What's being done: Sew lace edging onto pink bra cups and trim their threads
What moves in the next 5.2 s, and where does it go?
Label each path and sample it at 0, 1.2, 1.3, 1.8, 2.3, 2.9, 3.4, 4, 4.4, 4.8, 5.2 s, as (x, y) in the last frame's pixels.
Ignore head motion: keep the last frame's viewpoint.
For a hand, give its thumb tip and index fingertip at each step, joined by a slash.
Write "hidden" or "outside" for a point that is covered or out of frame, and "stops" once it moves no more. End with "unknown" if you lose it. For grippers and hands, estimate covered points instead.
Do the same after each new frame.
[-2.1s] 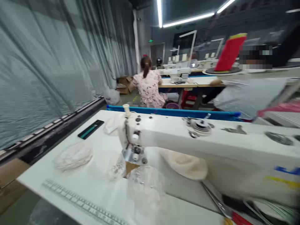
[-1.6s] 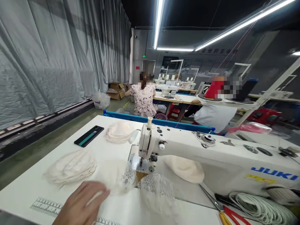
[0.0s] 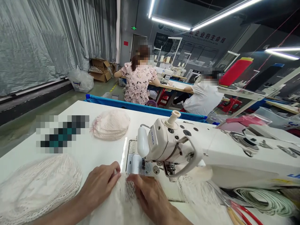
pale pink bra cup with white lace: (120, 203) (135, 205) (139, 206) (140, 193) (139, 192) (138, 181) (138, 180) (138, 180) (137, 173) (137, 162) (134, 159)
left hand: (118, 170)/(118, 177) (128, 179)/(135, 178) (131, 179)/(137, 178) (134, 166)/(142, 172) (139, 175)/(142, 182) (137, 196)/(141, 198) (141, 200)/(146, 198) (141, 202)/(145, 197) (142, 195)/(146, 189) (143, 174)/(146, 174) (140, 179)/(144, 176)
right hand: (137, 184)/(129, 181) (148, 192)/(142, 181) (154, 190)/(149, 183) (157, 183)/(148, 178) (150, 212)/(150, 185) (150, 204)/(149, 206) (148, 209)/(149, 207) (145, 219)/(149, 210) (148, 219)/(149, 189) (144, 192)/(149, 171) (145, 193)/(150, 174)

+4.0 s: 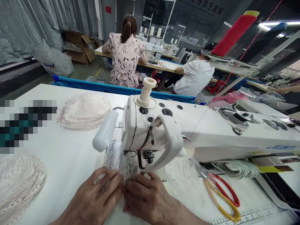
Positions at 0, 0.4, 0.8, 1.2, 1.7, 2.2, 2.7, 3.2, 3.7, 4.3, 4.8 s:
pale pink bra cup with white lace: (120, 167) (119, 160) (120, 149) (117, 145) (116, 147) (117, 143) (116, 141) (91, 193) outside outside outside
left hand: (116, 193)/(125, 184) (120, 183)/(127, 175) (123, 161)/(127, 160) (121, 166)/(126, 162) (117, 167)/(126, 165) (115, 163)/(123, 162) (121, 158)/(122, 149) outside/(114, 211) (99, 202)/(93, 212) unknown
right hand: (121, 207)/(128, 196) (121, 210)/(128, 176) (123, 179)/(131, 157) (126, 179)/(132, 159) (128, 179)/(132, 165) (128, 175)/(132, 163) (129, 170)/(131, 157) (117, 203)/(123, 177) (120, 203)/(123, 206) outside outside

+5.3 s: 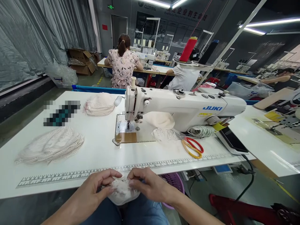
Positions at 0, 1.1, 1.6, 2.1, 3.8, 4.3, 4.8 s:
pale pink bra cup with white lace: (122, 190) (120, 194) (127, 197) (126, 199) (123, 134) (124, 131) (122, 126)
left hand: (120, 184)/(123, 175) (123, 182)/(121, 192) (124, 183)/(119, 194) (127, 190)/(123, 198) unknown
right hand: (129, 183)/(130, 187) (129, 202)/(130, 194) (138, 202)/(134, 198) (137, 215)/(133, 202) (134, 136)/(130, 137) (133, 136)/(129, 134) (131, 140)/(131, 135)

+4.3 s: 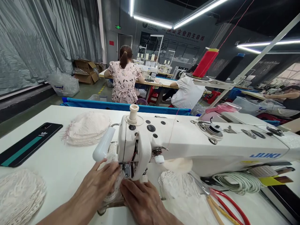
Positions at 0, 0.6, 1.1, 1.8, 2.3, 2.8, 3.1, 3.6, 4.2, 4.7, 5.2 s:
pale pink bra cup with white lace: (112, 181) (112, 167) (110, 168) (110, 174) (113, 170) (113, 170) (113, 170) (114, 170) (114, 161) (113, 182) (118, 179)
right hand: (126, 196)/(121, 188) (122, 207)/(123, 190) (123, 203)/(122, 188) (123, 201)/(121, 190) (123, 203)/(122, 188) (122, 205)/(123, 182) (123, 204)/(124, 184) (120, 201)/(123, 182) (122, 195)/(125, 174) (124, 207)/(126, 182) (127, 192)/(129, 173)

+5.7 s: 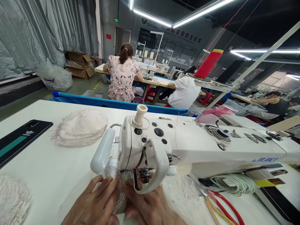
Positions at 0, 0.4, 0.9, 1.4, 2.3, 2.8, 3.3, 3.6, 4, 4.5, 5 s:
pale pink bra cup with white lace: (114, 186) (115, 183) (110, 176) (108, 174) (105, 178) (104, 176) (103, 189) (99, 211) hidden hidden hidden
left hand: (124, 209)/(122, 192) (121, 195)/(118, 187) (125, 203)/(118, 202) (123, 201)/(121, 201) (118, 204)/(120, 199) unknown
right hand: (127, 214)/(127, 189) (125, 204)/(126, 177) (121, 216)/(125, 190) (121, 220)/(123, 191) (124, 216)/(126, 184) (125, 209)/(126, 182) (129, 202)/(125, 187) outside/(121, 186) unknown

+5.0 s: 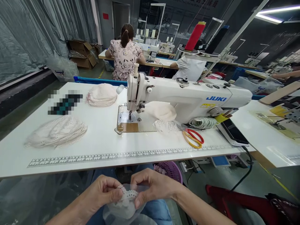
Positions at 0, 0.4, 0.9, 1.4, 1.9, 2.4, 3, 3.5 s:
pale pink bra cup with white lace: (124, 204) (123, 194) (118, 185) (123, 123) (122, 141) (123, 142) (110, 137) (115, 123)
left hand: (126, 192)/(126, 202) (125, 187)/(126, 197) (124, 168)/(121, 171) (118, 121)/(117, 127) (117, 131)/(123, 132) (125, 133)/(123, 134) (113, 123)/(110, 128) unknown
right hand: (138, 212)/(135, 201) (131, 205)/(133, 194) (133, 190)/(133, 186) (133, 132)/(138, 135) (135, 132)/(138, 133) (128, 143)/(132, 135) (121, 138)/(124, 141) (132, 124)/(129, 125)

